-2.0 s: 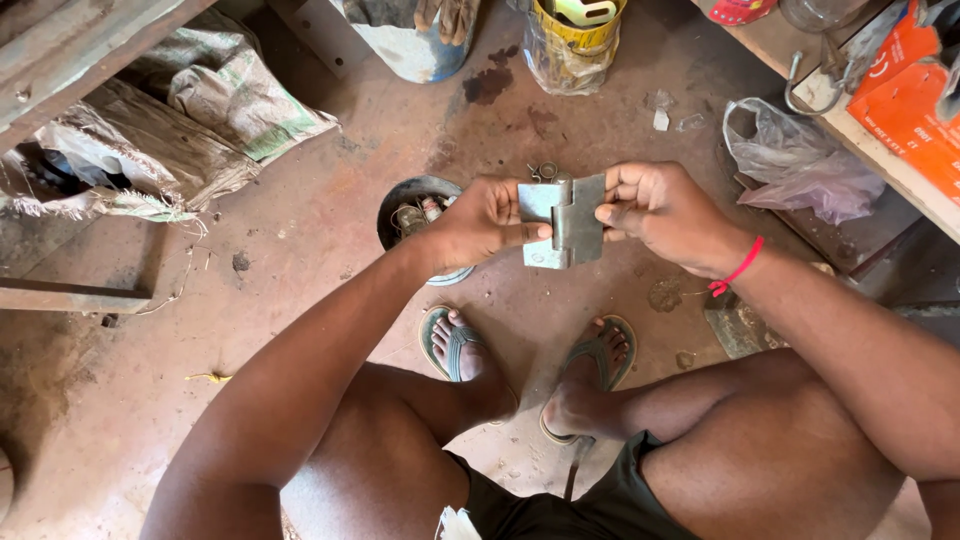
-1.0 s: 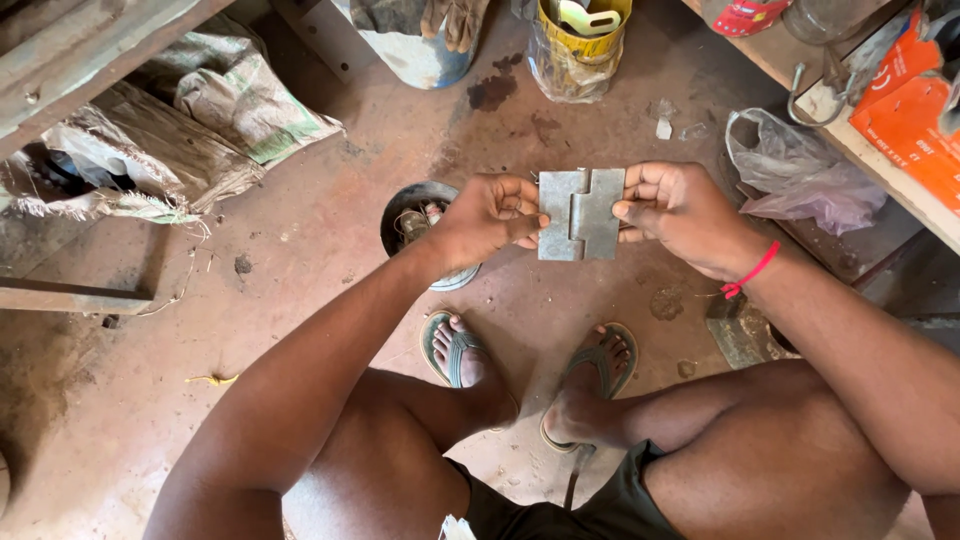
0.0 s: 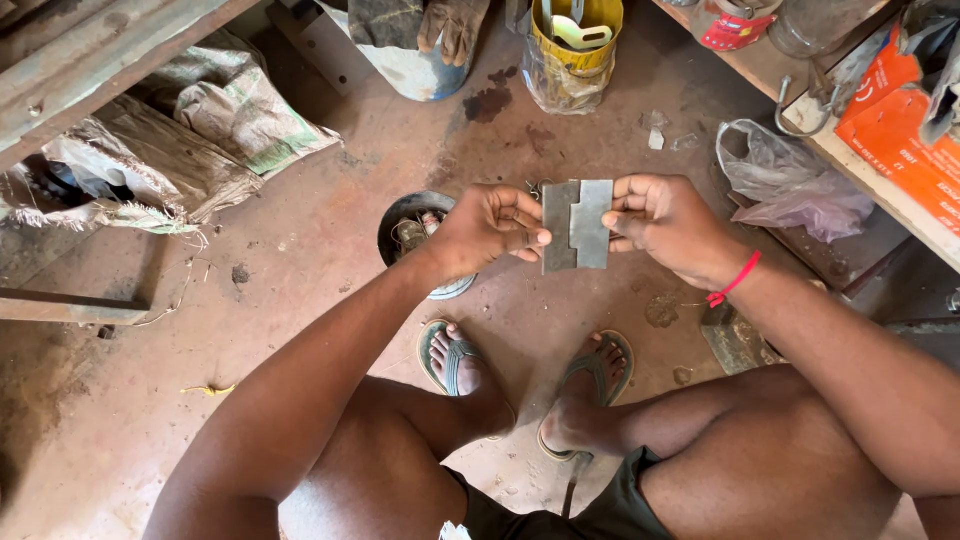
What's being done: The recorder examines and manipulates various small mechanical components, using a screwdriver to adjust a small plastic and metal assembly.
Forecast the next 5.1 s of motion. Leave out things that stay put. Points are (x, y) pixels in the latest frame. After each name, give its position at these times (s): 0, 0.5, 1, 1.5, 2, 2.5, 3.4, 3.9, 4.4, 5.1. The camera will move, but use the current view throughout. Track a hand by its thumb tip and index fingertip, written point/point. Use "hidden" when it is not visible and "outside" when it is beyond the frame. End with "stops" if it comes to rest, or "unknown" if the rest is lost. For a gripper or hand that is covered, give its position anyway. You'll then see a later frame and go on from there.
steel butt hinge: (576, 225) (573, 231) (575, 228) (578, 223) (558, 239) (495, 238) hidden hidden hidden (440, 221)
flat dark metal strip: hidden hidden hidden (536, 232) (536, 232) (536, 232) (536, 232) (536, 232) (525, 242) (477, 225)
left hand: (543, 238)/(547, 223) (556, 248)/(554, 225) (553, 245)/(549, 228) (529, 238)/(533, 207) (559, 259)/(567, 227) (499, 243)/(486, 233) (451, 242)/(450, 234) (457, 243)/(451, 239) (456, 241)/(448, 235) (451, 231)/(438, 212)
right hand: (608, 221)/(596, 208) (592, 228)/(581, 213) (594, 224)/(585, 208) (601, 219)/(592, 203) (579, 237)/(566, 222) (603, 199)/(599, 184) (601, 230)/(599, 225) (540, 245)/(548, 241) (532, 256)/(543, 252) (482, 249)/(483, 255)

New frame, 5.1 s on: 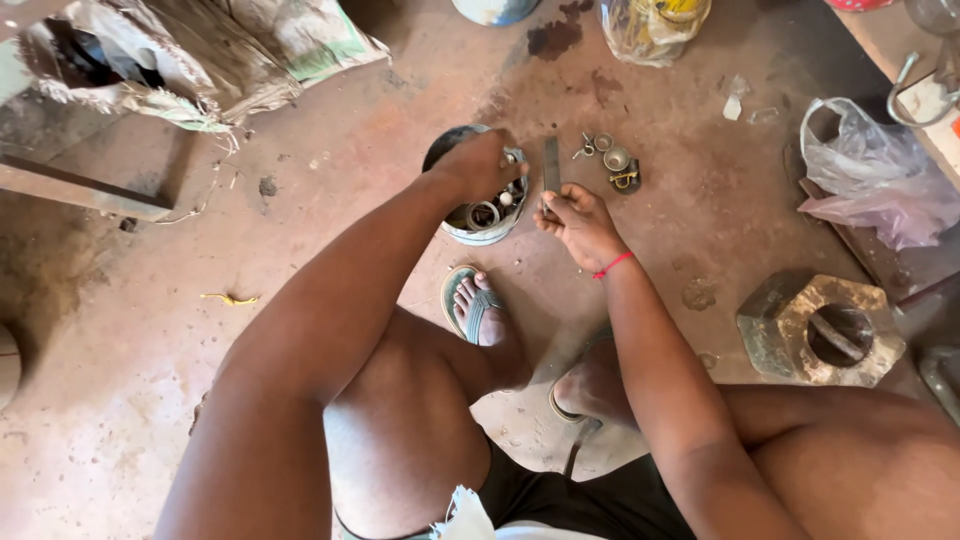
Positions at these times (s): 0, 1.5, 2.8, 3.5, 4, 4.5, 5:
steel butt hinge: (513, 158) hidden (480, 195) hidden hidden hidden hidden
flat dark metal strip: (550, 168) (502, 197) (507, 205) stops
yellow clamp with bolt: (622, 177) (622, 177) (622, 177) (622, 177) (622, 177) (621, 197) (591, 207)
short dark metal cylinder: (634, 171) (634, 171) (634, 171) (634, 171) (634, 171) (632, 192) (605, 207)
left hand: (525, 169)/(510, 147) (475, 197)/(473, 174) (469, 199)/(465, 188) (498, 196)/(490, 192) (517, 182)/(505, 182) (527, 178)/(513, 175) (534, 175)/(524, 169)
right hand: (549, 196)/(549, 202) (549, 202)/(538, 193) (596, 183)/(593, 170) (679, 189)/(677, 190) (629, 192)/(654, 177) (623, 197)/(634, 188) (588, 212)/(591, 208)

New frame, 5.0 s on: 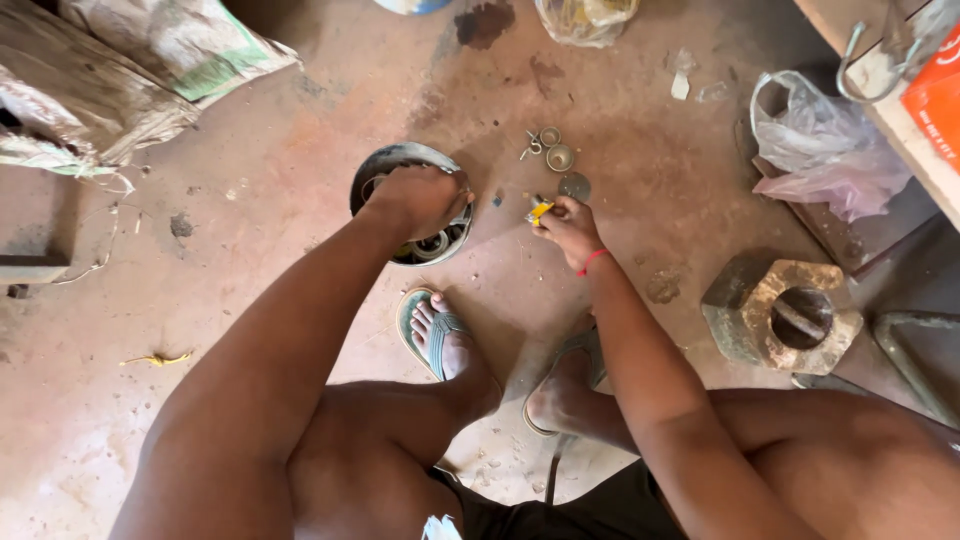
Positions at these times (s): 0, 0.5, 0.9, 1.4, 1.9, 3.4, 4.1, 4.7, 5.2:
yellow clamp with bolt: (540, 212) (479, 230) (455, 233) (462, 218) (477, 225) (432, 211) (462, 218) (481, 218) (489, 201)
short dark metal cylinder: (555, 208) (484, 200) (482, 211) (509, 227) hidden (473, 223) hidden hidden hidden
small round metal cup: (559, 158) (559, 158) (559, 158) (559, 158) (559, 158) (559, 158) (559, 158) (551, 173) (546, 180)
left hand: (468, 200)/(458, 192) (484, 247)/(453, 198) (467, 241)/(440, 195) (450, 222)/(448, 181) (467, 221)/(474, 206) (445, 217)/(429, 213) (452, 220)/(436, 217) (467, 228)/(464, 227) (474, 213)/(473, 217)
right hand: (538, 214)/(541, 209) (486, 208)/(492, 177) (477, 219)/(485, 187) (520, 202)/(521, 196) (481, 223)/(479, 217) (496, 204)/(488, 198) (528, 229)/(521, 224) (551, 189)/(561, 174) (532, 194)/(557, 167)

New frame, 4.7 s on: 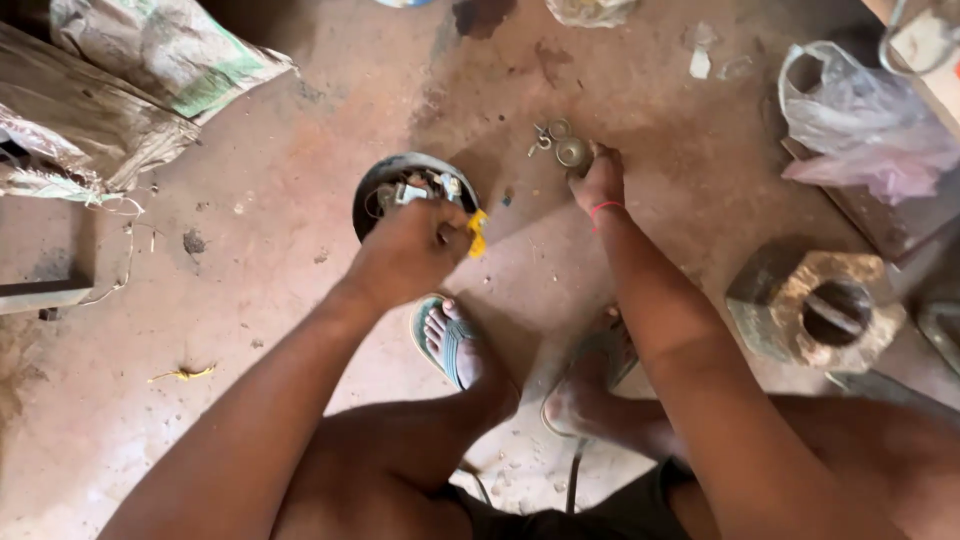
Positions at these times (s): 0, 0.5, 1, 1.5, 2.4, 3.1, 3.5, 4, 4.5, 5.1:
yellow clamp with bolt: (475, 234) (483, 215) (455, 228) (473, 226) (459, 214) (468, 212) (451, 205) (465, 215) (479, 213) (452, 193)
small round metal cup: (570, 152) (560, 168) hidden hidden hidden hidden hidden hidden hidden hidden
flat dark metal disc: (598, 183) (598, 183) (598, 183) (598, 183) (598, 183) (590, 183) (470, 193) hidden hidden hidden
wire spring clip and metal ring: (549, 135) (549, 135) (549, 135) (549, 135) (549, 135) (549, 135) (549, 135) (549, 135) (563, 133) (499, 209)
left hand: (466, 237)/(464, 234) (472, 222)/(471, 225) (445, 234)/(444, 228) (462, 232)/(462, 225) (449, 220)/(450, 214) (459, 220)/(456, 214) (440, 212)/(435, 205) (449, 219)/(453, 213) (463, 221)/(468, 215) (438, 199)/(443, 189)
right hand: (571, 168)/(582, 151) (547, 181)/(574, 150) (589, 187)/(598, 174) (593, 163)/(602, 164) (628, 180)/(639, 171) (593, 184)/(612, 173) (522, 183)/(531, 149) (587, 168)/(602, 145) (555, 141)/(565, 123) (497, 209)/(501, 177)

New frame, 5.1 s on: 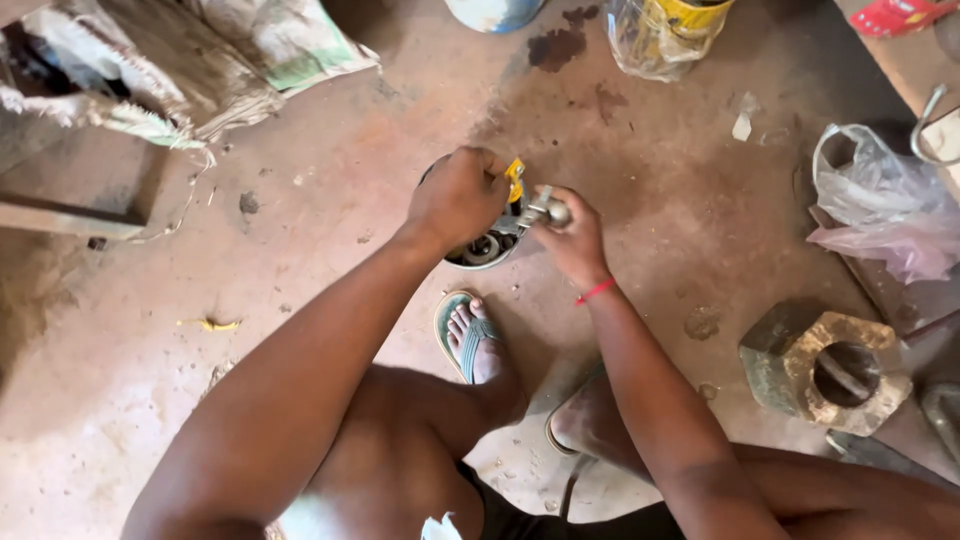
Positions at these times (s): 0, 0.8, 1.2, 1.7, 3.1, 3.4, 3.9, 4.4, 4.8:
yellow clamp with bolt: (514, 180) (559, 173) (722, 280) (714, 285) (714, 314) (707, 314) (706, 317) (701, 320) (705, 327)
wire spring clip and metal ring: (540, 212) hidden hidden (478, 257) stops
left hand: (503, 181)/(505, 177) (543, 188)/(556, 188) (703, 301)/(731, 268) (706, 333)/(736, 273) (706, 351)/(722, 300) (693, 337)/(706, 295) (688, 334)/(700, 295) (688, 336)/(688, 297) (689, 343)/(692, 303)
right hand: (533, 217)/(540, 190) (689, 275)/(678, 249) (737, 311)/(740, 268) (727, 315)/(734, 275) (722, 320)/(723, 294) (722, 325)/(725, 299) (728, 326)/(729, 299) (721, 334)/(722, 300) (724, 341)/(727, 310)

